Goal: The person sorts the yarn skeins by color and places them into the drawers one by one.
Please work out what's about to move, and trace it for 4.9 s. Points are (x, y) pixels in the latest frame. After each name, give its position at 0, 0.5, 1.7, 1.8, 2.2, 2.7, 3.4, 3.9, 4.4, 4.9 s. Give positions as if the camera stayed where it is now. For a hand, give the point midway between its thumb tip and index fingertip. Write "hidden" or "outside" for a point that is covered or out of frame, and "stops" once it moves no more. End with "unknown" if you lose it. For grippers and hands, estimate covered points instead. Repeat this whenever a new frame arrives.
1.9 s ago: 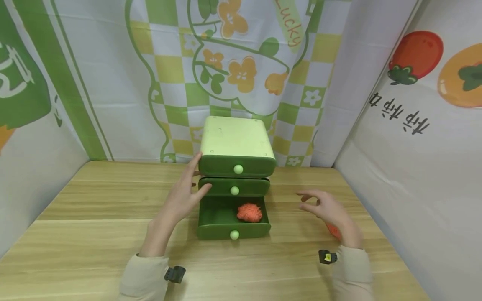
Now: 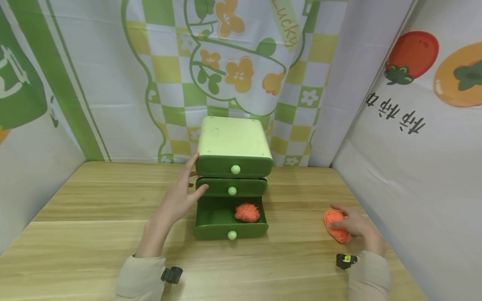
bright orange yarn skein: (337, 227) (336, 226) (332, 220) (330, 219) (326, 215) (317, 209) (301, 201) (291, 202) (272, 206) (257, 207)
right hand: (322, 214) (323, 216) (319, 209) (318, 208) (314, 205) (304, 199) (287, 189) (276, 191) (258, 195) (245, 197)

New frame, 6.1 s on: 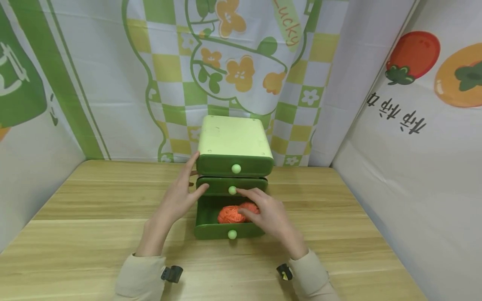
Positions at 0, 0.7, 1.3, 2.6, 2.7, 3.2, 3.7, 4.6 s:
green bottom drawer with round knob: (232, 229) (232, 229) (232, 229) (232, 229) (232, 227) (232, 221) (232, 213) (231, 204)
right hand: (232, 200) (237, 202) (233, 228) (226, 238) (226, 237) (226, 229) (226, 221) (234, 211)

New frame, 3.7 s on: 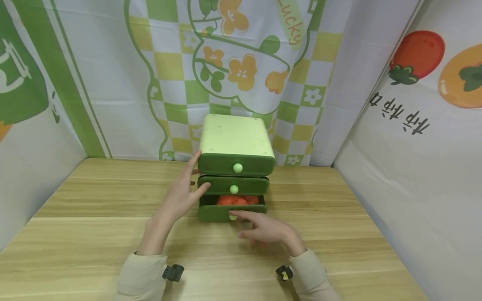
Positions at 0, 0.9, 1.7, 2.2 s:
green bottom drawer with round knob: (233, 212) (232, 203) stops
right hand: (227, 220) (235, 210) (238, 207) (246, 200)

